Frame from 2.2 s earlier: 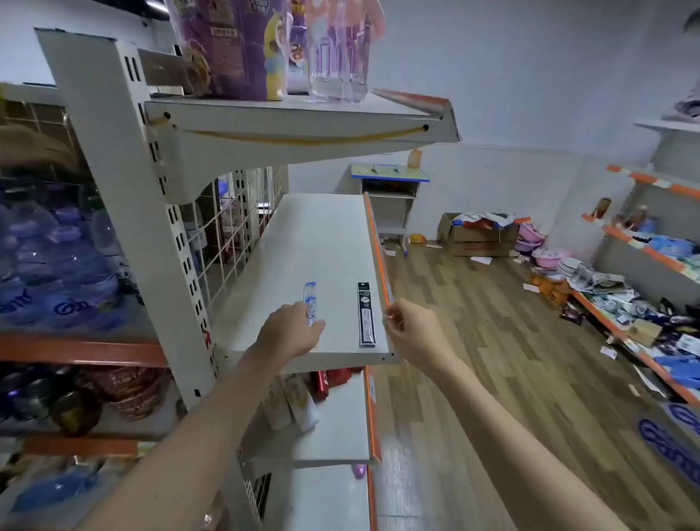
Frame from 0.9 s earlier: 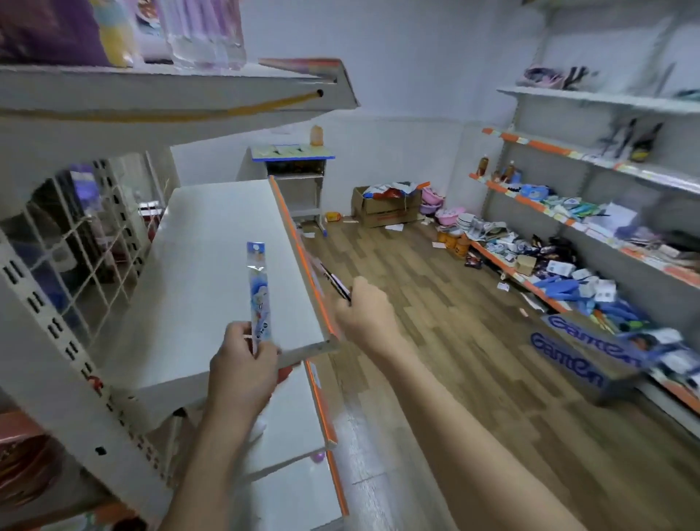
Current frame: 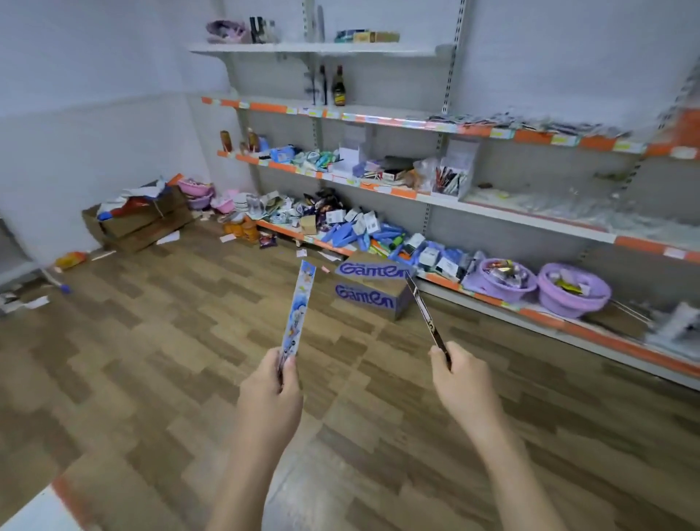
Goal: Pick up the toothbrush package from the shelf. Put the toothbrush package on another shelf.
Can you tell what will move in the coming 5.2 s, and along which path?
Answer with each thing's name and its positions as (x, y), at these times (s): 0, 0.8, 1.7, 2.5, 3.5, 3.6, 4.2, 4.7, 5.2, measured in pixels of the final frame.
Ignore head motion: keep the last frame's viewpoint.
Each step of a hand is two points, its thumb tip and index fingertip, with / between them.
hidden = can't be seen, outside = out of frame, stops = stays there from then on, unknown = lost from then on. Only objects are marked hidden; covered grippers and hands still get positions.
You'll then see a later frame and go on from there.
blue cartoon toothbrush package: (296, 315) (428, 178) (513, 135) (573, 120) (607, 115) (615, 115) (654, 133) stops
black toothbrush package: (429, 321) (514, 221) (567, 155) (625, 131) (657, 132) stops
left hand: (285, 356)/(289, 377) (420, 192)/(418, 202) (506, 143)/(502, 153) (576, 122)/(573, 127) (608, 114)/(611, 111) (614, 113)/(618, 111) (658, 127)/(656, 129) (615, 118)/(609, 121) (593, 121)/(589, 126)
right hand: (436, 345)/(442, 371) (514, 228)/(513, 238) (568, 164)/(567, 174) (624, 139)/(625, 146) (662, 133)/(658, 140) (653, 132)/(652, 143) (661, 141)/(660, 136) (649, 131)/(644, 133) (631, 126)/(626, 131)

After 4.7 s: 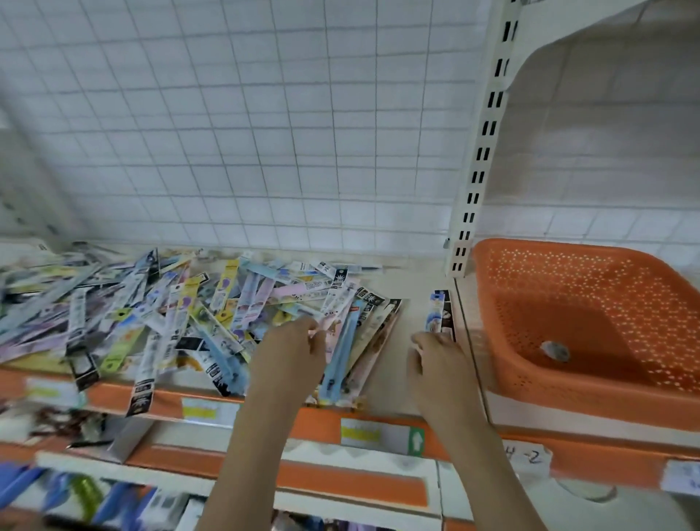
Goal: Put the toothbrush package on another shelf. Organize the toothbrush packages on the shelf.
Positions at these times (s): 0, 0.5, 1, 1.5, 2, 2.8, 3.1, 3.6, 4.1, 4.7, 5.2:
bunch of toothbrush packages with black-and-white front: hidden (309, 333) (329, 297) (287, 273) (252, 300) (283, 276) (291, 274) (312, 268) (322, 269) (238, 246) (256, 242)
bunch of pink and blue toothbrush packages: hidden (321, 328) (321, 328) (321, 328) (325, 321) (360, 279) (380, 279) (391, 287) (389, 291) (327, 266) (340, 239)
left hand: (321, 322)/(318, 317) (283, 315)/(285, 321) (307, 301)/(317, 308) (261, 277)/(266, 285) (247, 274)/(248, 275) (292, 278)/(268, 231) (298, 257)/(273, 231) (333, 274)/(302, 242) (319, 282)/(311, 290) (235, 257)/(242, 262) (255, 248)/(251, 265)
right hand: (414, 344)/(410, 335) (375, 320)/(368, 333) (375, 322)/(372, 339) (357, 304)/(352, 316) (332, 309)/(353, 323) (372, 265)/(371, 274) (387, 287)/(388, 275) (395, 298)/(395, 309) (390, 298)/(389, 306) (341, 274)/(348, 283) (357, 251)/(359, 265)

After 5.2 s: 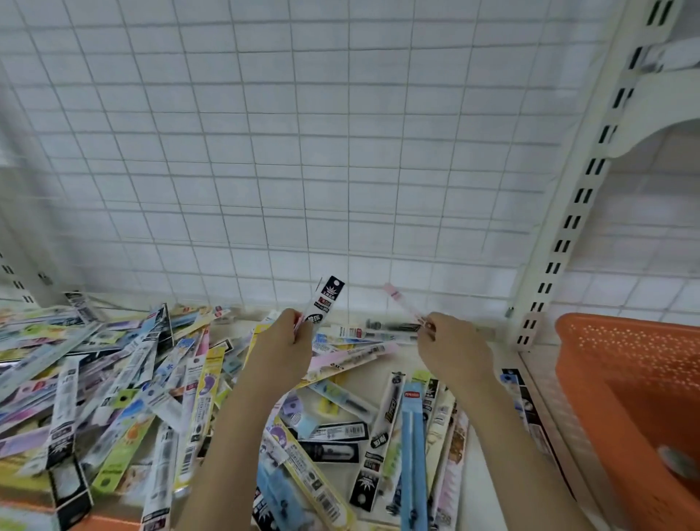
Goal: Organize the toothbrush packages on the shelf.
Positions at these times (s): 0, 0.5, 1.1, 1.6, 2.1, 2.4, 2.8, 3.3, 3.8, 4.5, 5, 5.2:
bunch of toothbrush packages with black-and-white front: (313, 314) (373, 314) (379, 324) (352, 297) (288, 317) (302, 332) (311, 340) (370, 374) (393, 379) (375, 343) (387, 374) (408, 385)
bunch of pink and blue toothbrush packages: (416, 314) (474, 335) (480, 352) (476, 343) (420, 347) (438, 370) (420, 404) (497, 398) (522, 408) (503, 403) (492, 406) (500, 410)
long light-blue toothbrush package: (413, 458) (413, 458) (413, 458) (413, 458) (413, 458) (413, 458) (428, 470) hidden hidden hidden hidden hidden
left hand: (308, 319)/(303, 341) (371, 326)/(363, 319) (362, 332)/(358, 333) (343, 308)/(365, 308) (300, 327)/(293, 293) (309, 343)/(313, 354) (320, 336)/(322, 348) (393, 390)/(366, 392) (381, 396)/(379, 401) (379, 362)/(384, 363) (386, 392)/(383, 377) (404, 402)/(387, 369)
right hand: (424, 324)/(427, 342) (467, 347)/(468, 337) (478, 360)/(473, 344) (476, 349)/(468, 356) (413, 348)/(417, 367) (429, 376)/(443, 395) (396, 424)/(440, 430) (463, 386)/(486, 418) (508, 403)/(497, 420) (487, 406)/(499, 430) (480, 406)/(481, 430) (490, 415)/(485, 432)

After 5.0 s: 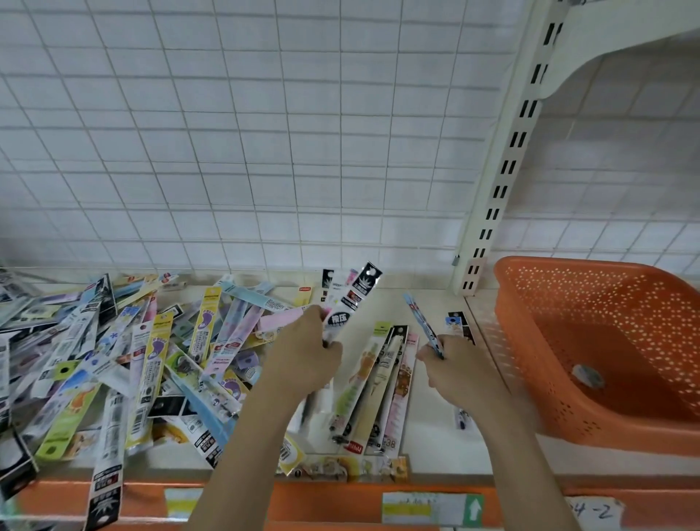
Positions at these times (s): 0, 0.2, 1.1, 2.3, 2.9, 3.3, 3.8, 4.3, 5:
bunch of toothbrush packages with black-and-white front: (335, 322) (356, 331) (301, 317) (343, 357) (317, 331) (360, 356) (318, 300) (215, 327) (56, 303)
bunch of pink and blue toothbrush packages: (433, 343) (441, 346) (393, 355) (446, 357) (443, 359) (457, 348) (452, 346) (412, 336) (276, 304)
cream toothbrush package with red logo: (374, 394) (374, 394) (374, 394) (374, 394) (374, 394) (352, 426) (363, 286) (225, 278) (12, 267)
left hand: (334, 339)/(331, 325) (351, 347)/(337, 319) (299, 332)/(301, 338) (340, 378)/(325, 377) (319, 356)/(322, 359) (362, 378)/(342, 380) (336, 308)/(344, 311) (257, 316)/(258, 325) (95, 288)/(96, 310)
right hand: (423, 344)/(424, 365) (432, 351)/(428, 367) (388, 382)/(403, 387) (434, 372)/(452, 374) (433, 351)/(441, 368) (430, 334)/(435, 351) (429, 354)/(441, 369) (396, 338)/(391, 346) (275, 320)/(275, 333)

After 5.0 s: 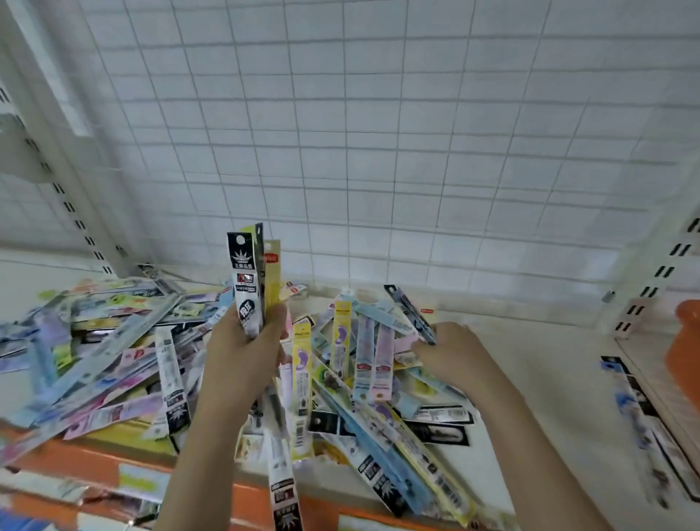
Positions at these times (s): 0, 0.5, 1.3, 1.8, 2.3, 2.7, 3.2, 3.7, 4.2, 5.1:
bunch of toothbrush packages with black-and-white front: (250, 312) (264, 304) (342, 299) (408, 315) (395, 289) (344, 270) (390, 287) (473, 340) (513, 346) (517, 396)
bunch of pink and blue toothbrush packages: (421, 328) (388, 321) (485, 356) (525, 342) (505, 329) (442, 344) (515, 295) (557, 318) (640, 398) (619, 393)
cream toothbrush package with red logo: (271, 285) (276, 275) (355, 288) hidden hidden hidden hidden hidden hidden hidden
left hand: (278, 301)/(283, 323) (285, 299)/(279, 321) (353, 309)/(346, 321) (413, 330)/(405, 324) (403, 310)/(393, 305) (350, 279)/(352, 271) (429, 285)/(410, 270) (503, 345)/(506, 347) (546, 352)/(543, 373) (506, 360)/(496, 400)
right hand: (417, 345)/(422, 360) (378, 335)/(390, 346) (476, 377)/(467, 387) (514, 362)/(522, 354) (497, 346)/(511, 347) (452, 371)/(456, 360) (504, 292)/(504, 303) (542, 319)/(551, 327) (617, 380)/(642, 387) (546, 345)/(536, 342)

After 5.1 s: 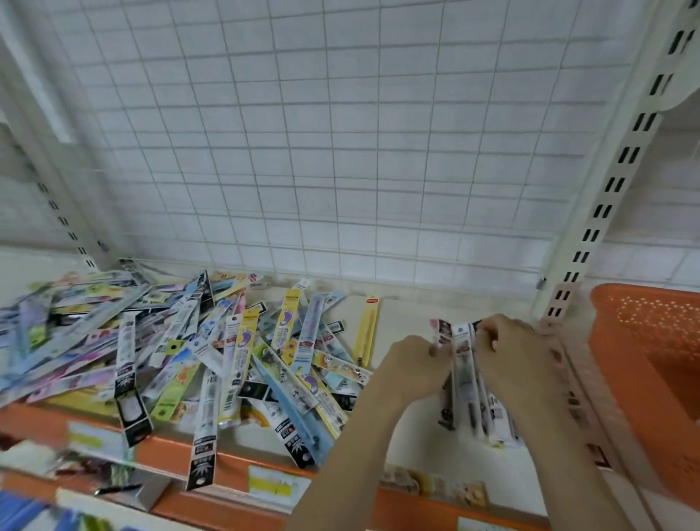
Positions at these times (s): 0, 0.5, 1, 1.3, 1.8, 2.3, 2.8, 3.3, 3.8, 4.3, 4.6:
bunch of toothbrush packages with black-and-white front: (465, 378) (500, 381) stops
bunch of pink and blue toothbrush packages: (550, 372) (535, 370) stops
bunch of toothbrush packages with yellow front: (238, 367) (238, 367) (238, 367) (238, 367) (252, 365) (219, 317) (208, 307) (157, 294) (164, 292) (263, 330) (260, 320)
bunch of toothbrush packages with pale blue front: (308, 332) (308, 332) (308, 332) (325, 339) (355, 296) (334, 298) (276, 314) (297, 276) (304, 273) (365, 271) (372, 322)
left hand: (443, 341)/(429, 375) (341, 315)/(347, 319) (246, 311)/(248, 309) (219, 320)/(219, 321) (272, 340)/(237, 335) (241, 309)/(222, 324) (224, 297)/(220, 316) (176, 285)/(173, 299) (187, 290)/(182, 302) (291, 340)/(262, 356) (285, 334)/(263, 342)
right hand: (484, 327)/(478, 325) (461, 359)/(460, 342) (360, 312)/(366, 334) (320, 326)/(333, 328) (359, 271)/(357, 291) (338, 314)/(342, 294) (257, 333)/(282, 340) (303, 289)/(308, 298) (291, 279)/(303, 293) (358, 279)/(366, 290) (352, 342)/(371, 353)

